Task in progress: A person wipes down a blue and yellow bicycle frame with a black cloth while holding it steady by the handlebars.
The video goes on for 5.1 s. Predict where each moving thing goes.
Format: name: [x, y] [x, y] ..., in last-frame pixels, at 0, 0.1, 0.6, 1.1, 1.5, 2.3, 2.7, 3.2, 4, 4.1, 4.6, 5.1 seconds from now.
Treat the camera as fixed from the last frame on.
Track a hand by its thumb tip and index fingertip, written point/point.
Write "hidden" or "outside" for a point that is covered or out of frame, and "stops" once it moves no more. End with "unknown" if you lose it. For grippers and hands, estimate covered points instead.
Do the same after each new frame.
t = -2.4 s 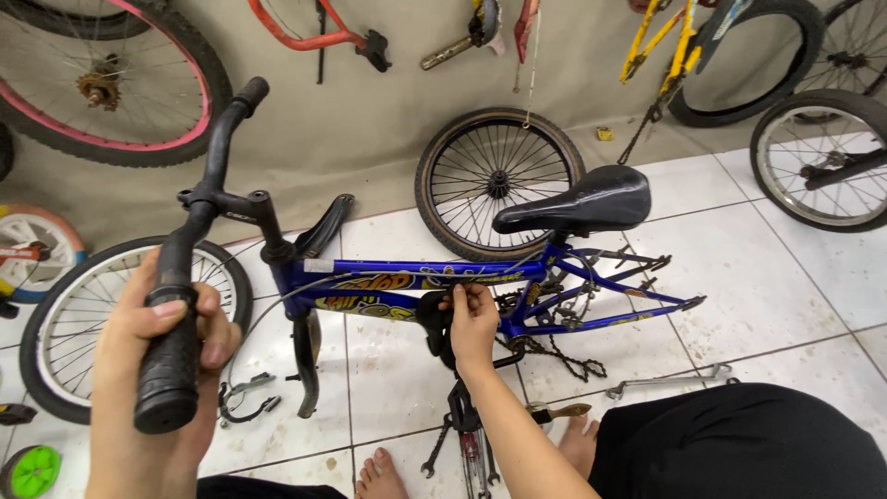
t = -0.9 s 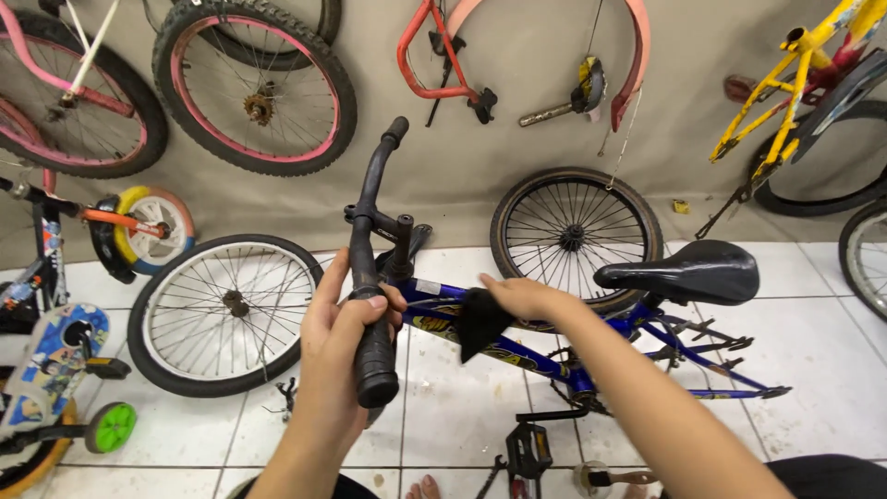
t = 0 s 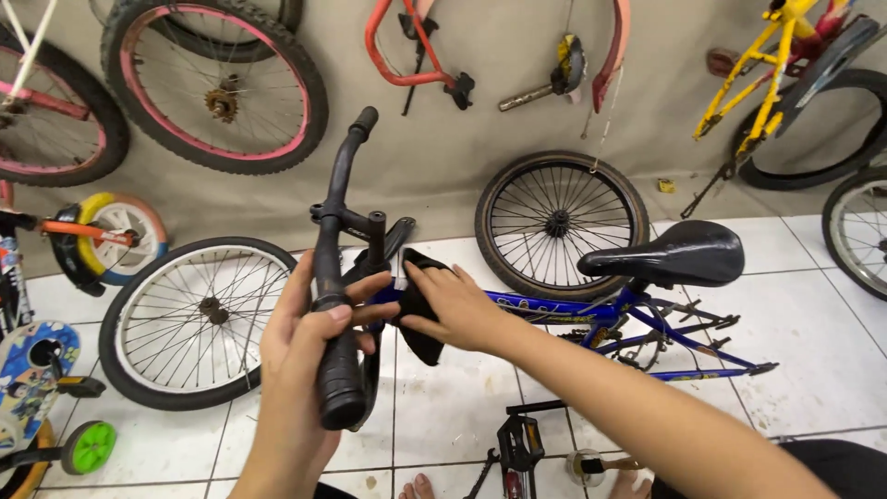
black cloth: [420, 308] [444, 317] [542, 338] [539, 309] [537, 315] [480, 292] [513, 325] [522, 328] [495, 289] [499, 294] [591, 375] [547, 351]
blue and yellow bicycle frame: [506, 316] [506, 318] [509, 320] [523, 303] [515, 312] [514, 310] [522, 307] [522, 309] [528, 332] [528, 330] [520, 327] [521, 328]
left hand: [335, 320]/[322, 245] [332, 321]/[318, 247] [304, 308]/[304, 238] [276, 310]/[283, 233] [245, 337]/[256, 249] [193, 286]/[190, 214] [307, 311]/[323, 243] [256, 324]/[304, 272] [288, 317]/[319, 246] [290, 316]/[317, 242] stops
right hand: [405, 322]/[411, 262] [445, 310]/[449, 274] [556, 326]/[537, 301] [559, 322]/[529, 284] [531, 311]/[528, 281] [504, 321]/[501, 299] [512, 322]/[495, 283] [529, 322]/[494, 288] [526, 335]/[491, 305] [534, 332]/[500, 303] [552, 316]/[522, 289] [549, 315]/[529, 290]

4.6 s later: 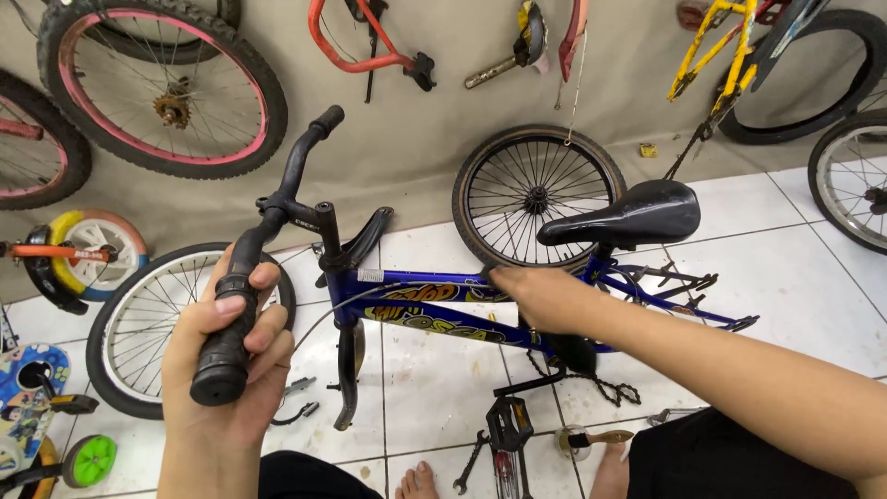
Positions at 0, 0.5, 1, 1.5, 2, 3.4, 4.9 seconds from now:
black cloth: [565, 347] [522, 328] [517, 328] [477, 282] [520, 332] [480, 269] [533, 335]
right hand: [523, 293]/[493, 268] [521, 292]/[500, 269] [521, 294]/[486, 266] [516, 301]/[475, 273] [517, 298]/[475, 268] [495, 308]/[465, 275] [518, 296]/[485, 270]

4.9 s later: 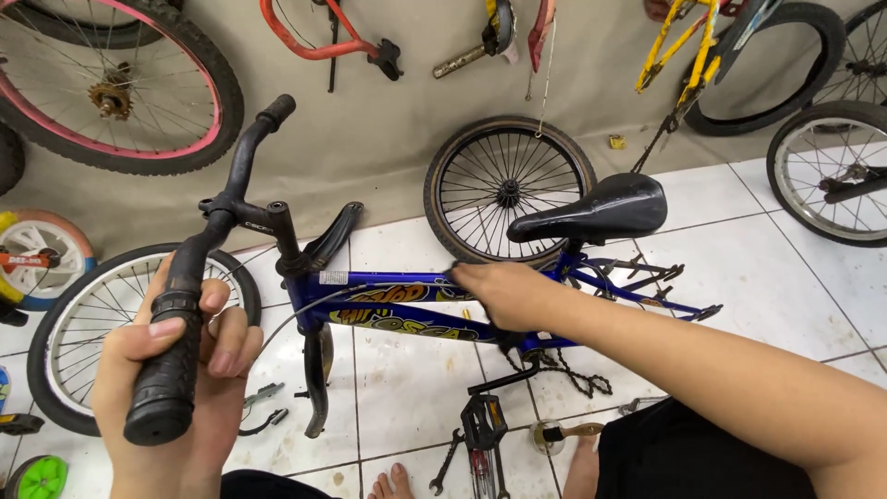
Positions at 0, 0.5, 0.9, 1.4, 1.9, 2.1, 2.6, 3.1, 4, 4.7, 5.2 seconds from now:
black cloth: [506, 335] [440, 283] [414, 307] [440, 351] [421, 322] [480, 327] [500, 326] [489, 328] [420, 298] [458, 311] [459, 301]
blue and yellow bicycle frame: [441, 301] [445, 309] [452, 312] [430, 313] [429, 307] [432, 315] [438, 306] [433, 306] [422, 311] [408, 321] [415, 323]
left hand: [159, 323]/[200, 253] [182, 327]/[211, 253] [191, 323]/[215, 252] [219, 312]/[234, 237] [181, 320]/[212, 238] [181, 321]/[209, 240] [155, 325]/[199, 247] [163, 326]/[193, 255] [214, 311]/[236, 241] [188, 326]/[216, 242] [187, 330]/[215, 246]
right hand: [490, 296]/[457, 270] [466, 301]/[436, 274] [435, 316]/[385, 287] [399, 318]/[369, 281] [473, 313]/[420, 269] [535, 316]/[511, 278] [500, 293]/[480, 275] [486, 303]/[481, 275] [408, 311]/[430, 283] [457, 298]/[470, 284] [456, 309]/[467, 291]

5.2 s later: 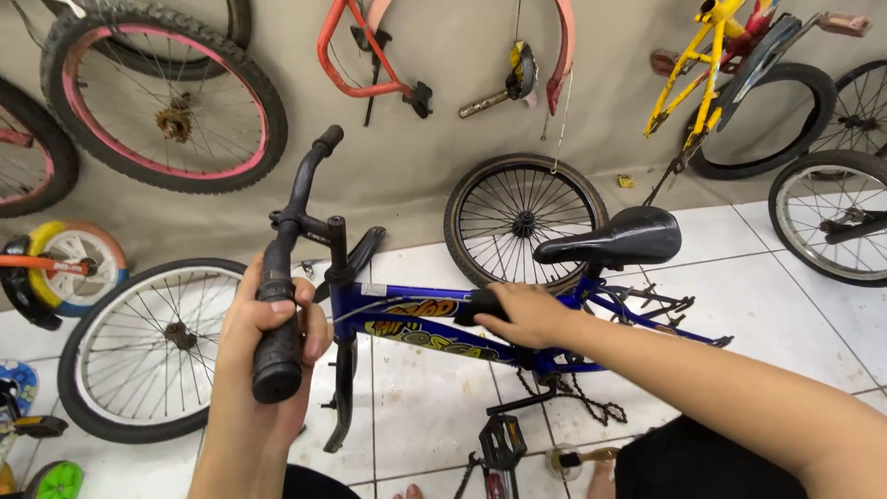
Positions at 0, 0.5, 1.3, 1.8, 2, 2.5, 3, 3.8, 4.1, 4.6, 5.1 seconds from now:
black cloth: [482, 310] [371, 304] [498, 313] [426, 310] [412, 323] [489, 316] [482, 316] [498, 309] [463, 318] [349, 352] [494, 341]
blue and yellow bicycle frame: [462, 316] [480, 307] [466, 312] [480, 309] [482, 310] [470, 311] [467, 312] [450, 304] [439, 307] [449, 313] [477, 300]
left hand: [277, 312]/[293, 245] [290, 306]/[304, 240] [280, 309]/[299, 246] [308, 312]/[319, 247] [308, 312]/[317, 244] [281, 314]/[298, 248] [199, 309]/[247, 286] [200, 297]/[238, 273] [205, 294]/[259, 236] [213, 302]/[265, 241] [197, 301]/[236, 288]
right hand: [480, 317]/[489, 302] [370, 323]/[373, 274] [508, 320]/[509, 296] [429, 321]/[436, 293] [393, 319]/[406, 295] [493, 327]/[492, 302] [491, 331]/[488, 306] [503, 289]/[501, 290] [485, 319]/[469, 310] [372, 387]/[366, 338] [491, 361]/[499, 333]

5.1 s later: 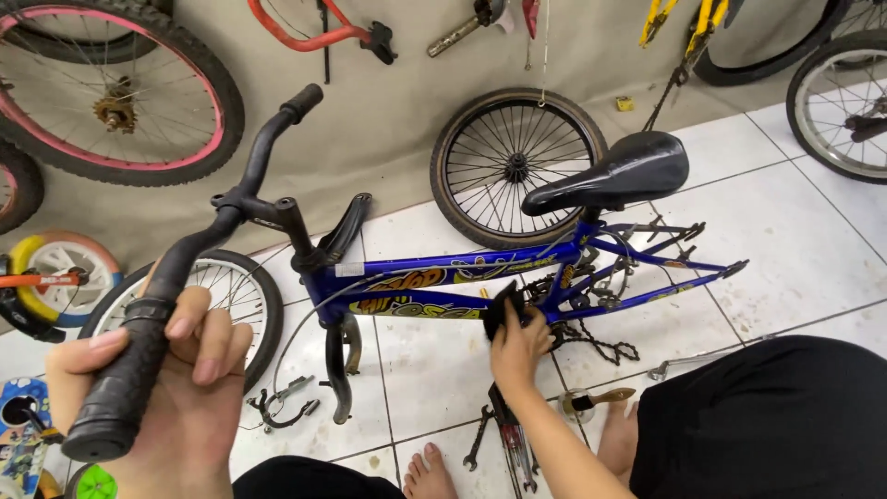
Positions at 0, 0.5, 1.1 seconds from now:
black cloth: [502, 310] [462, 311] [513, 301]
blue and yellow bicycle frame: [450, 281] [483, 275] [484, 282]
left hand: [103, 333]/[158, 309] [135, 338]/[187, 291] [163, 348]/[178, 325]
right hand: [501, 332]/[505, 302] [441, 352]/[445, 318] [495, 319]/[500, 304]

